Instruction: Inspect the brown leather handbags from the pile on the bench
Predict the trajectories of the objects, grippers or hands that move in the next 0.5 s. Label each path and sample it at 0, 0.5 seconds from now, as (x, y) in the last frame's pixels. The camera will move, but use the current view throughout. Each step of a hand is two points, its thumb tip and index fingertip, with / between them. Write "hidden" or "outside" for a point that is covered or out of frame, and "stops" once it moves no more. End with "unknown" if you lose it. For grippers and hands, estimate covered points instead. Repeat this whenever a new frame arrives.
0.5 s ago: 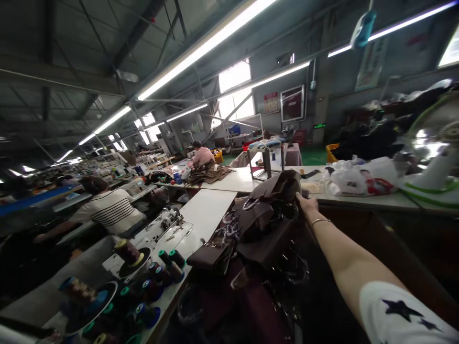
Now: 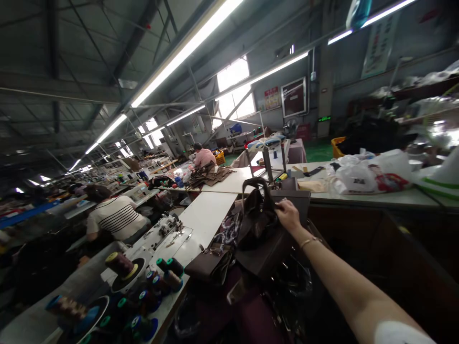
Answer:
brown leather handbag with wrapped handles: (260, 212) (215, 334)
right hand: (279, 209)/(278, 208) outside

